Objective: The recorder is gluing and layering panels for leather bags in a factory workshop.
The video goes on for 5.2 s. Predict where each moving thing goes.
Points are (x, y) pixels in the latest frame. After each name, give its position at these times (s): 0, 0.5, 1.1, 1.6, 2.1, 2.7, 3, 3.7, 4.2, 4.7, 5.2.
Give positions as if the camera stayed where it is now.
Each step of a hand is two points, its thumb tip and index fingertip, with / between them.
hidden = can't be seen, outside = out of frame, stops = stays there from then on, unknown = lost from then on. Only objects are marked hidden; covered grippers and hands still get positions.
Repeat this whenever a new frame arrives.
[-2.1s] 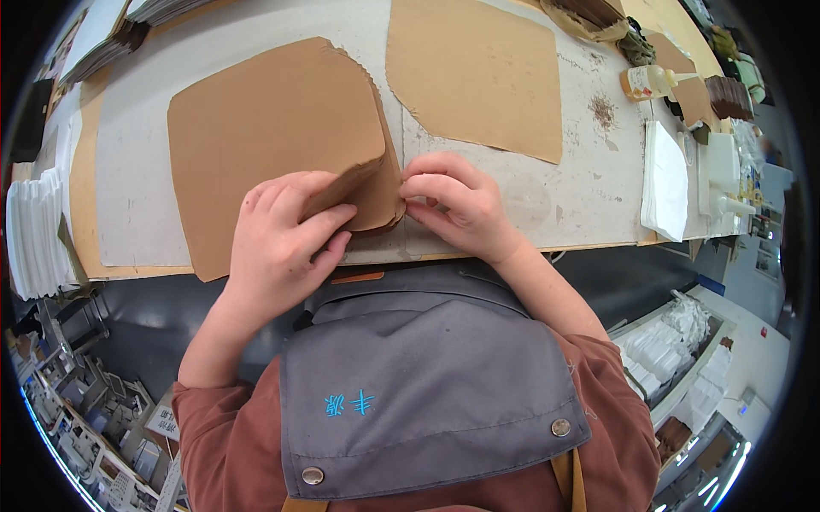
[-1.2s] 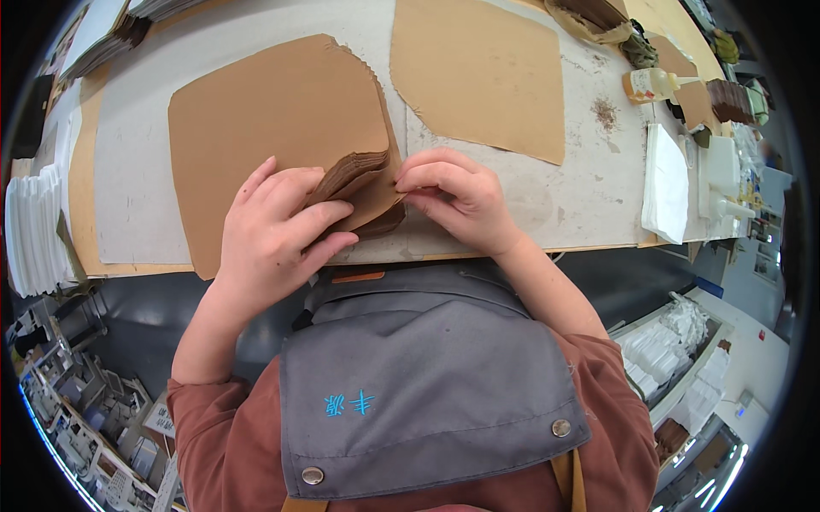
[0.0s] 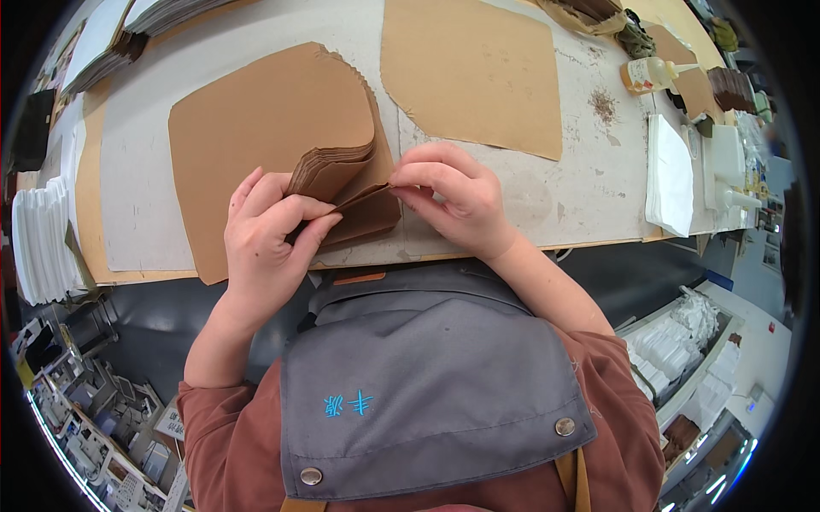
bunch of brown leather panels: (266, 141) (264, 143) (262, 146) (255, 147) (256, 147) (258, 147) (256, 148) (254, 146) (275, 144) (145, 126) (119, 135)
light tan sheet: hidden hidden hidden hidden hidden hidden hidden (346, 194) (379, 196) (279, 148) (732, 54)
left hand: (324, 219)/(318, 214) (321, 217)/(317, 217) (311, 218)/(310, 205) (301, 227)/(331, 197) (288, 227)/(319, 198) (328, 235)/(336, 202) (329, 230)/(333, 204) (295, 208)/(305, 182) (300, 232)/(304, 171) (124, 212)/(121, 191) (78, 213)/(86, 195)
right hand: (395, 191)/(396, 182) (400, 200)/(401, 192) (374, 190)/(371, 181) (432, 361)/(395, 325) (423, 257)/(421, 240) (397, 208)/(391, 199) (381, 203)/(383, 185) (410, 213)/(389, 208) (403, 193)/(389, 187) (353, 162)/(333, 156) (733, 154)/(756, 135)

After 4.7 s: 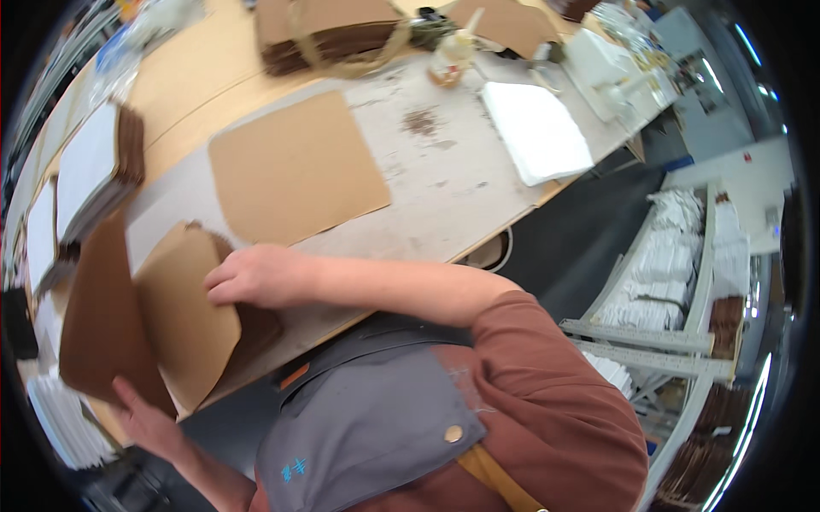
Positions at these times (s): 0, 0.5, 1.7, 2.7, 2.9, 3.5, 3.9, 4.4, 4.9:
bunch of brown leather panels: (105, 320) (92, 330) (118, 288) (142, 274) (137, 275) (135, 293) (121, 288) (62, 233) (406, 265)
light tan sheet: (183, 311) outside (562, 49) (483, 243) (466, 246) hidden hidden hidden hidden
left hand: (115, 380)/(109, 367) (87, 386)/(87, 375) (119, 330)/(112, 336) (139, 313)/(108, 308) (141, 302)/(112, 300) (137, 323)/(129, 320) (112, 318)/(110, 313) (24, 299)/(33, 275) (447, 334)/(467, 295)
right hand: (232, 299)/(219, 301) (531, 67)/(530, 23) (575, 88)/(576, 75) (484, 278)/(484, 269) (460, 271)/(458, 269) (467, 267)/(470, 261) (525, 266)/(525, 263) (487, 193)/(425, 191) (511, 216)/(457, 239)

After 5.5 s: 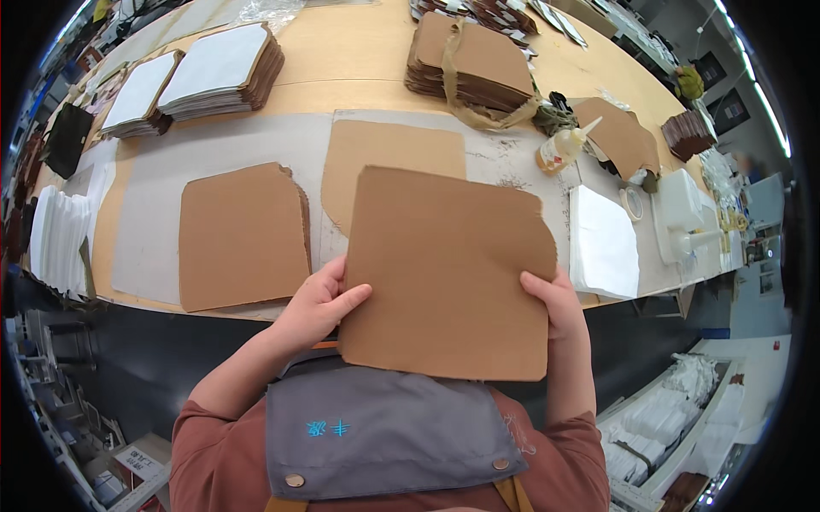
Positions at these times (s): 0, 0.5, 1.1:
bunch of brown leather panels: (448, 273) (542, 254) (560, 259)
left hand: (367, 284)/(372, 246) (351, 161)/(327, 129) (350, 152)/(331, 115)
right hand: (525, 278)/(513, 255) (604, 303)/(608, 274) (612, 310)/(616, 288)

